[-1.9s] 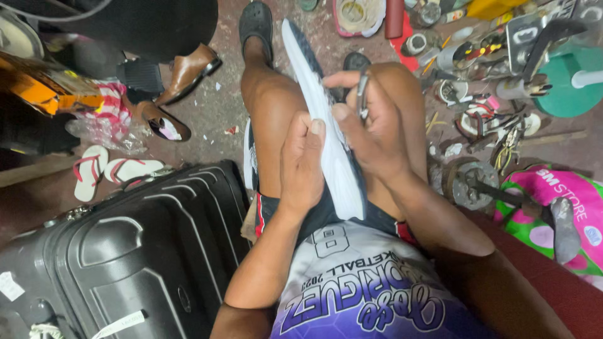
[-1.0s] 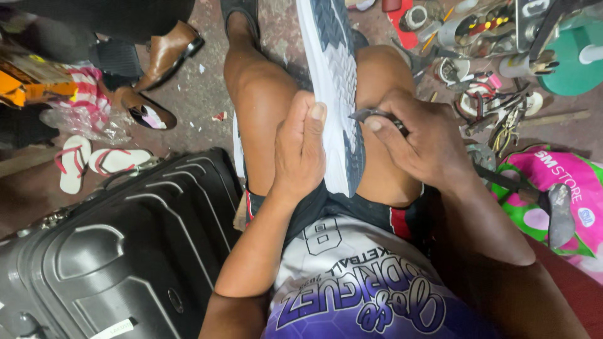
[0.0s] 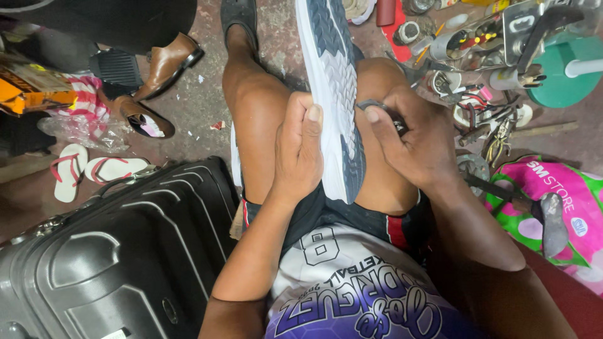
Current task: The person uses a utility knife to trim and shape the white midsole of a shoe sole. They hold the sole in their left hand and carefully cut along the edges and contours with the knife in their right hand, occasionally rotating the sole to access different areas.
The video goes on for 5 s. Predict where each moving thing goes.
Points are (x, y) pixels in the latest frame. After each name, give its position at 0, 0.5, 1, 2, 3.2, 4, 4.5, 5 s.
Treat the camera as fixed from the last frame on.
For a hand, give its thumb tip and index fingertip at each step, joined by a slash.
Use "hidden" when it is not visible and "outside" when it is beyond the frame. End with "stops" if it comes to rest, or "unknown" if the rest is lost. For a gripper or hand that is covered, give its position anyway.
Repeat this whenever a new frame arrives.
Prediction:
white and blue-gray shoe sole: (336, 85) (337, 84) (341, 88) (343, 88) (353, 86) stops
metal utility knife: (388, 115) (386, 122) (400, 135) (392, 139) stops
left hand: (313, 108)/(327, 109) (329, 115)/(331, 106) (329, 117)/(332, 109) (327, 123)/(328, 109) (336, 118)/(339, 105) (339, 115)/(342, 101) stops
right hand: (370, 110)/(384, 114) (365, 136)/(377, 120) (378, 137)/(390, 136) (370, 134)/(378, 134) (361, 135)/(377, 132) (362, 138)/(379, 135) (363, 139)/(380, 136) (367, 142)/(383, 140)

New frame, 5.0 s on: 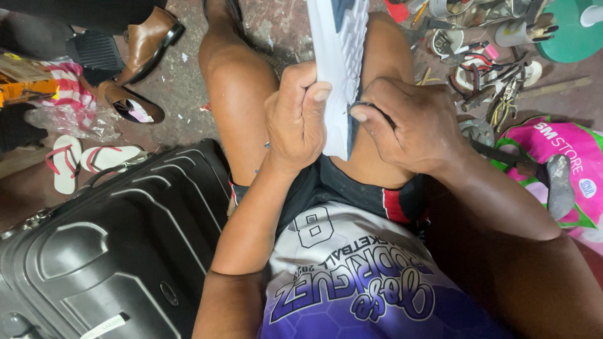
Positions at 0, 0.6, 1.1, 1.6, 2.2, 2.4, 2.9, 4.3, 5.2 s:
white and blue-gray shoe sole: (338, 50) (339, 51) (340, 54) (340, 54) (341, 56) (336, 58) (333, 57) (325, 57) (335, 59)
metal utility knife: (380, 111) (375, 111) (379, 115) (380, 116) (380, 118) (380, 124) (379, 130) stops
left hand: (321, 84)/(324, 69) (318, 84)/(323, 70) (321, 88)/(326, 73) (317, 84)/(322, 70) (319, 88)/(321, 73) (319, 93)/(318, 78) (319, 91)/(318, 76) (310, 95)/(311, 82) (322, 93)/(321, 79)
right hand: (354, 113)/(371, 109) (349, 108)/(362, 106) (353, 116)/(370, 112) (353, 118)/(370, 113) (354, 118)/(368, 112) (364, 128)/(371, 115) (361, 137)/(371, 128) (364, 139)/(366, 135) (371, 138)/(363, 135)

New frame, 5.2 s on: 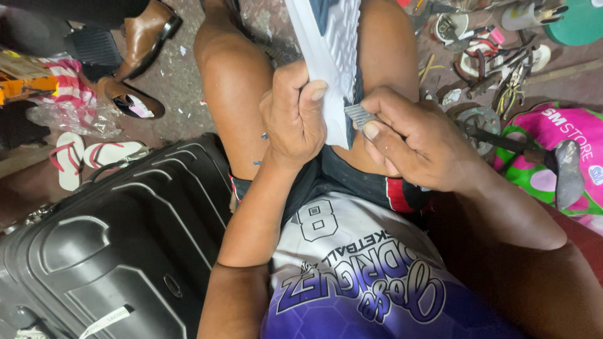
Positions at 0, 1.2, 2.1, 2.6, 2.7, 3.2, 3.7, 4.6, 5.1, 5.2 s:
right hand: (369, 127)/(361, 125) (372, 128)/(369, 117) (371, 133)/(368, 120) (373, 135)/(372, 125) (376, 132)/(371, 123) (374, 134)/(370, 121) (376, 137)/(369, 118) (371, 132)/(367, 118) (374, 132)/(375, 116) (377, 128)/(379, 114)

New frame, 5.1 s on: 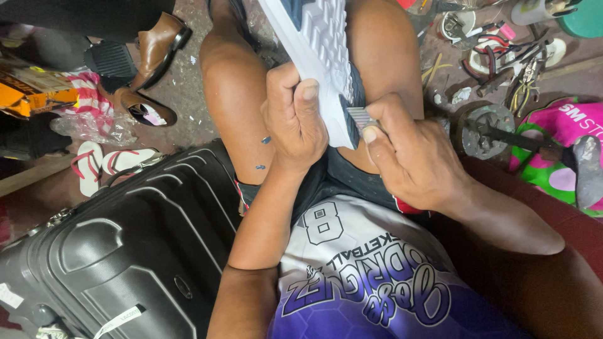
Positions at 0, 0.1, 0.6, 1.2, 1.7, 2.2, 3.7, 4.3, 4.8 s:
white and blue-gray shoe sole: (318, 47) (317, 47) (315, 48) (316, 49) (318, 52) (322, 54) (315, 50) (275, 91) (273, 94)
metal utility knife: (377, 127) (380, 126) (374, 120) (373, 121) (374, 128) (372, 128) (386, 108) (345, 127) (340, 127)
left hand: (306, 83)/(308, 70) (306, 85)/(310, 72) (304, 87)/(308, 74) (303, 92)/(307, 76) (306, 93)/(308, 77) (308, 91)/(309, 77) (252, 100)/(242, 80) (262, 142)/(256, 139) (264, 143)/(254, 141)
right hand: (369, 134)/(370, 117) (372, 129)/(375, 115) (366, 123)/(367, 117) (364, 124)/(363, 119) (363, 130)/(366, 119) (364, 129)/(361, 114) (342, 113)/(365, 67) (308, 136)/(327, 103) (304, 135)/(321, 106)

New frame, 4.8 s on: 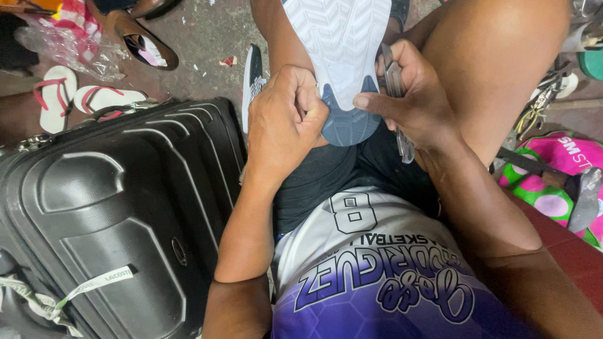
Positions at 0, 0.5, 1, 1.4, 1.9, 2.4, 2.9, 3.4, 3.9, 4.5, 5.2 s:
white and blue-gray shoe sole: (341, 42) (343, 45) (334, 57) (307, 22) (325, 37) (338, 32) (377, 61) (393, 66) (398, 59) (400, 66) (408, 68)
metal utility knife: (397, 99) (392, 100) (401, 102) (441, 104) (497, 86) (511, 91) (553, 78) (566, 40) (486, 84) (452, 85) (450, 93)
left hand: (315, 94)/(308, 88) (283, 93)/(289, 104) (322, 77)/(328, 54) (302, 47)/(306, 21) (261, 71)/(311, 50) (271, 77)/(318, 48) (280, 117)/(285, 111) (390, 33)/(371, 53) (385, 22)/(374, 47) (385, 40)/(375, 64) (397, 38)/(383, 61)
right hand: (355, 99)/(381, 72) (356, 97)/(376, 75) (365, 104)/(374, 72) (437, 64)/(425, 50) outside/(450, 5) outside (541, 38)/(507, 1) outside/(548, 1) (474, 75)/(495, 64) (436, 84)/(454, 74) (435, 95)/(453, 87)

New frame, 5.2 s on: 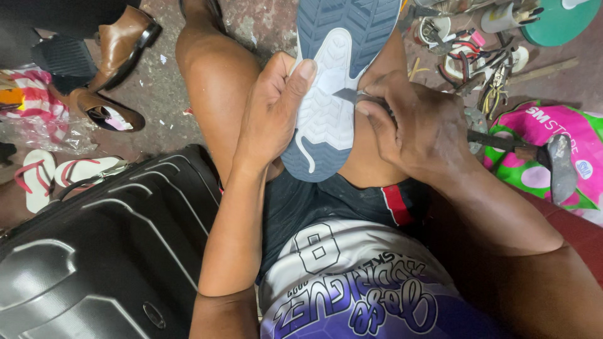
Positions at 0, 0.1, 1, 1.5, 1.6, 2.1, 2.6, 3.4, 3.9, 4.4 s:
white and blue-gray shoe sole: (330, 87) (330, 88) (323, 88) (309, 90) (310, 90) (310, 90) (312, 90) (315, 93) (317, 92) (319, 89)
metal utility knife: (374, 101) (374, 104) (381, 112) (373, 138) (370, 137) (367, 133) (368, 135) (362, 105) (369, 113) (371, 112)
left hand: (308, 65)/(307, 85) (308, 67)/(307, 87) (301, 67)/(305, 78) (293, 90)/(287, 80) (295, 88)/(289, 80) (297, 90)/(294, 82) (299, 90)/(294, 80) (304, 91)/(302, 80) stops
right hand: (362, 106)/(376, 95) (364, 110)/(378, 97) (370, 118)/(381, 98) (366, 138)/(371, 122) (363, 138)/(365, 121) (361, 136)/(360, 118) (368, 143)/(361, 122) (348, 114)/(365, 101) (354, 121)/(372, 111) (358, 120)/(373, 108)

